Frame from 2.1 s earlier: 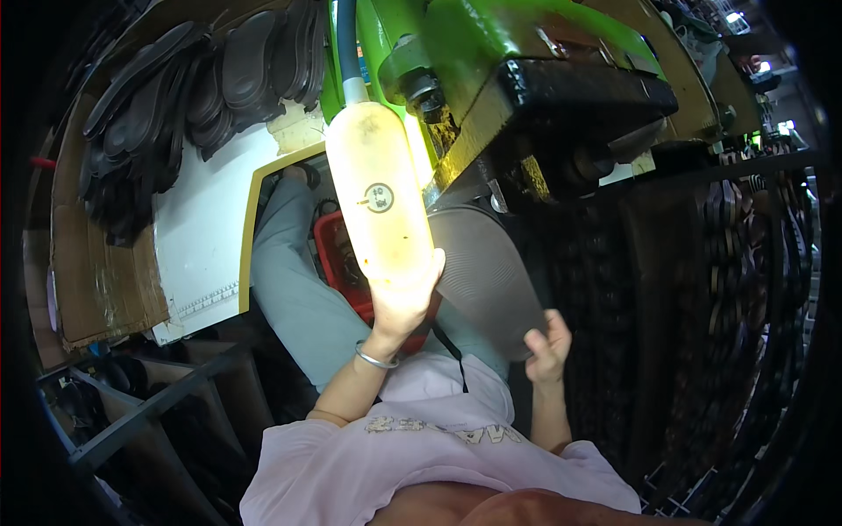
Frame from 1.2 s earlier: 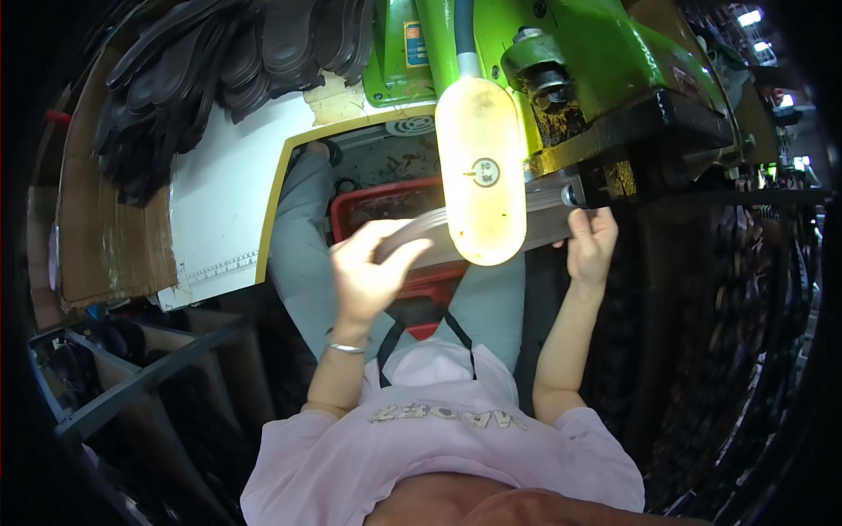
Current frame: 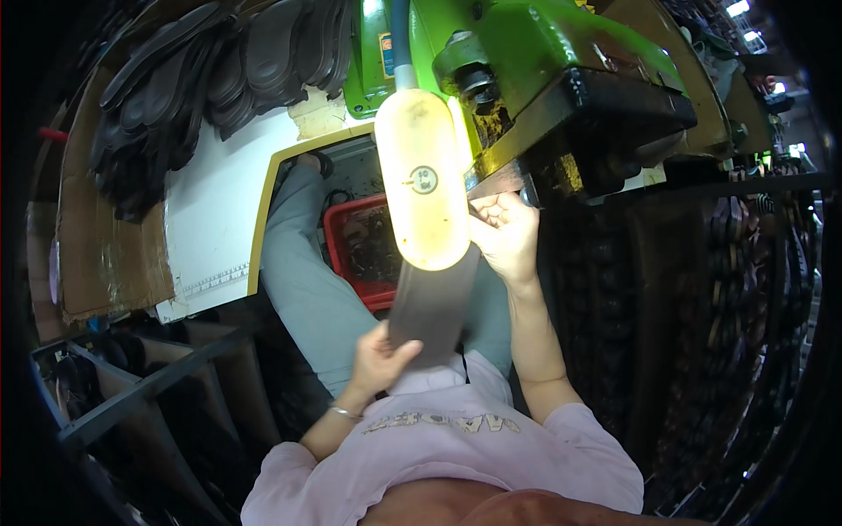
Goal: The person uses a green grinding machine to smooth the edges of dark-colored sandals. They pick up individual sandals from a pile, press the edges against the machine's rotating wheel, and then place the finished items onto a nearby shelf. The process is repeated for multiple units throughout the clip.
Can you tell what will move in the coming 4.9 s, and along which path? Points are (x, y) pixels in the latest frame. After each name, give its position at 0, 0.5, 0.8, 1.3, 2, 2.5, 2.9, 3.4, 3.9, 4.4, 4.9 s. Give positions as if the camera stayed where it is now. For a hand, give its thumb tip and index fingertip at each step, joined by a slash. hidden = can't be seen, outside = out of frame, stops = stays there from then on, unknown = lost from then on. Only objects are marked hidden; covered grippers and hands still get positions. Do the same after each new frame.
dark brown sandal sole: (434, 292) (479, 251) (473, 279) (470, 276) (544, 98) (504, 20) (513, 18) (552, 34) hidden hidden hidden
dark brown sandal sole: (324, 39) (324, 39) (324, 39) (324, 39) (324, 39) (324, 39) (324, 39) (324, 39) (281, 79) (469, 281) (484, 271)
left hand: (417, 342)/(416, 325) (421, 273)/(416, 250) (465, 254)/(460, 233) (458, 236)/(456, 223) (454, 305)/(453, 286) (470, 138)/(455, 115) (526, 48)/(500, 29) (410, 91)/(399, 82) (285, 124)/(254, 113) (428, 307)/(414, 233) (494, 231)/(496, 226)
right hand: (452, 218)/(454, 201) (562, 226)/(561, 210) (474, 322)/(467, 309) (447, 347)/(438, 337) (552, 192)/(543, 175) (538, 56)/(555, 52) (540, 72)/(563, 62) (554, 90)/(583, 78) (481, 205)/(486, 191) (553, 300)/(532, 287) (466, 330)/(473, 295)

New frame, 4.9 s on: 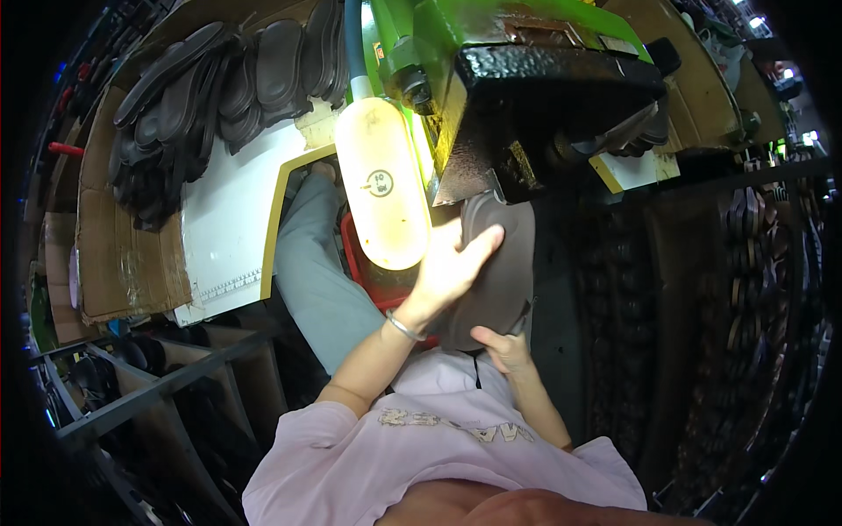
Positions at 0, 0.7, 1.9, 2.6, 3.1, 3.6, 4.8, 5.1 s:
dark brown sandal sole: (492, 274) (510, 244) (485, 285) (463, 244) (426, 245) (485, 246) (429, 263) (419, 285)
left hand: (495, 232)/(499, 228) (441, 242)/(438, 219) (444, 266)/(436, 243) (392, 250)/(388, 223) (361, 264)/(355, 251) (441, 221)/(422, 200) (398, 249)/(384, 227) (391, 283)/(363, 277)
right hand: (475, 333)/(483, 298) (580, 226)/(586, 201) (527, 332)/(530, 314) (553, 185)/(546, 172) (496, 221)/(501, 196) (569, 184)/(561, 178) (487, 227)/(488, 210) (445, 228)/(450, 207)

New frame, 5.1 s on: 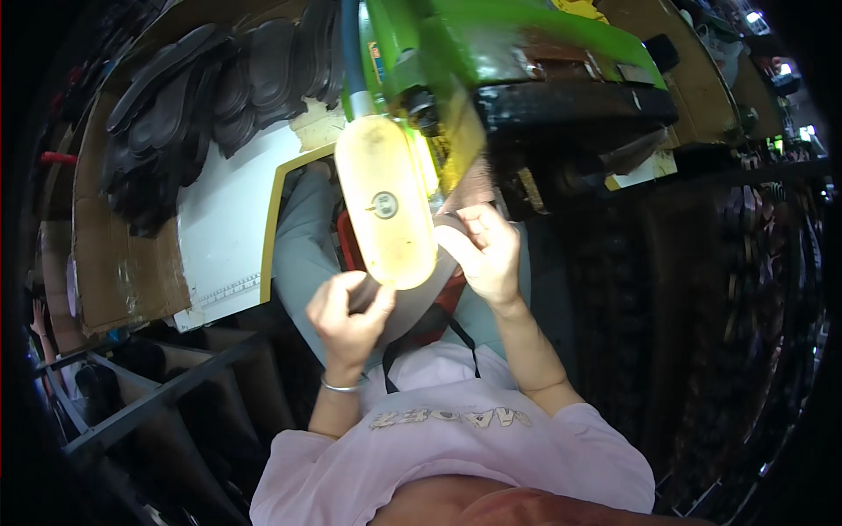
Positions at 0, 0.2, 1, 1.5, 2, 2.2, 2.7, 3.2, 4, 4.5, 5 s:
dark brown sandal sole: (418, 287) (408, 281) (395, 286) (623, 223) (577, 36) (541, 28) (528, 13) stops
dark brown sandal sole: (318, 50) (318, 50) (318, 50) (318, 50) (361, 147) (382, 192) (432, 296) (483, 273) (449, 250) (418, 292) (476, 290)
left hand: (390, 285)/(362, 280) (414, 286)/(381, 278) (378, 276)/(353, 271) (314, 90)/(302, 84) (320, 80)/(309, 82) (275, 112)/(270, 108) (370, 337)/(359, 315) (487, 231)/(484, 217) (380, 267)/(374, 240) (409, 298)/(410, 272) (431, 259)/(427, 245)
right hand: (443, 231)/(449, 209) (465, 240)/(468, 223) (437, 240)/(436, 223) (657, 263)/(655, 246) (589, 65)/(592, 60) (570, 56)/(585, 62) (468, 285)/(455, 263) (471, 331)/(476, 290) (532, 223)/(541, 192) (438, 230)/(455, 190) (505, 358)/(507, 330)

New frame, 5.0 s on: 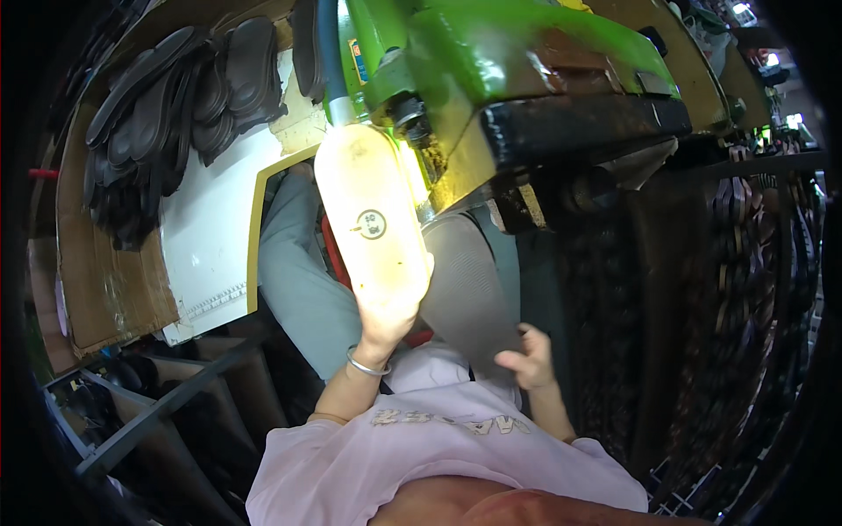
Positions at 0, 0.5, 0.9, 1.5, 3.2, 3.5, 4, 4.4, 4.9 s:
dark brown sandal sole: (467, 292) (495, 246) (396, 265) (479, 236) (643, 89) stops
dark brown sandal sole: (251, 63) (251, 63) (251, 63) (251, 63) (251, 63) (251, 63) (252, 62) (423, 311) (465, 274)
left hand: (421, 262)/(416, 247) (428, 249)/(423, 225) (325, 265)/(322, 242) (438, 240)/(422, 212) (296, 199)/(292, 181) (274, 123)/(256, 112) (272, 108)/(258, 105) (353, 339)/(335, 316) (466, 240)/(461, 229)
right hand: (498, 356)/(500, 328) (593, 191)/(585, 173) (505, 210)/(500, 185) (556, 176)/(558, 163) (651, 115)/(673, 116) (644, 137)/(663, 144) (501, 219)/(506, 214) (476, 284)/(455, 264) (459, 341)/(458, 312)

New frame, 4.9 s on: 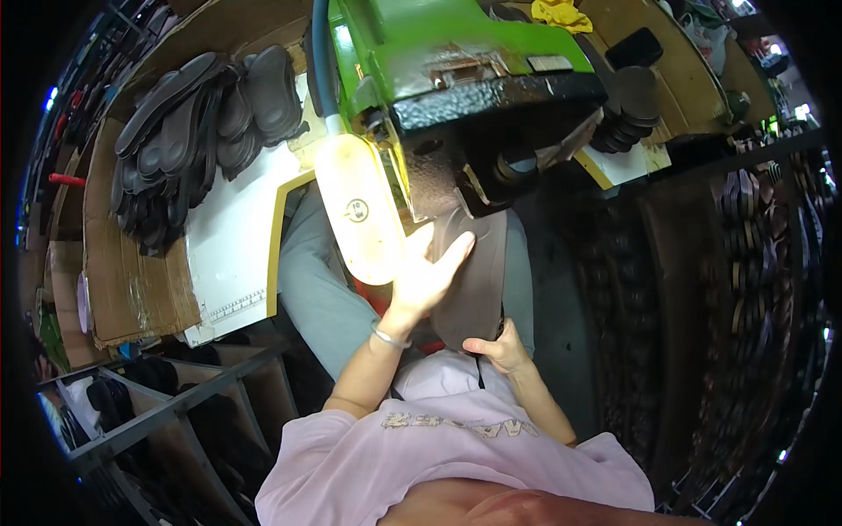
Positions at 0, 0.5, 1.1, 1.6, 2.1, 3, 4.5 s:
dark brown sandal sole: (471, 279) (519, 245) (414, 254) (475, 234) (394, 277) (486, 279) (450, 239)
left hand: (470, 246)/(465, 236) (465, 253)/(461, 236) (373, 270)/(368, 251) (425, 246)/(420, 228) (328, 294)/(330, 284) (441, 255)/(436, 240) (432, 245)/(430, 231)
right hand: (470, 347)/(469, 319) (598, 235)/(600, 204) (537, 207)/(531, 180) (566, 178)/(567, 152) (478, 229)/(480, 197) (534, 344)/(532, 326) (582, 185)/(578, 179)

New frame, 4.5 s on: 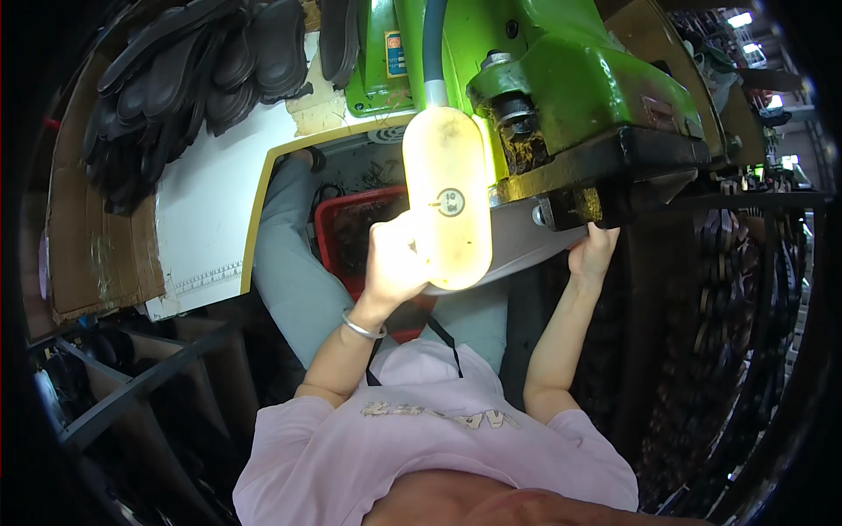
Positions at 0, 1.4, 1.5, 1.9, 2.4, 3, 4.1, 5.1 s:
dark brown sandal sole: (507, 243) (725, 133) (698, 116) (639, 90) (667, 115) (667, 115) hidden hidden
dark brown sandal sole: (279, 46) hidden hidden (275, 36) (291, 140) (471, 277) (473, 242) (478, 282)
left hand: (440, 237)/(440, 222) (398, 263)/(399, 254) (383, 247)/(385, 239) (298, 89)/(267, 73) (280, 201)/(252, 192) (461, 274)/(453, 251) (406, 252)/(395, 225) (444, 251)/(439, 234)
right hand: (590, 200)/(584, 194) (666, 173)/(673, 164) (649, 135)/(654, 139) (633, 144)/(638, 147) (469, 210)/(462, 202) (468, 319)/(476, 295) (546, 225)/(547, 195) (493, 342)/(495, 322)

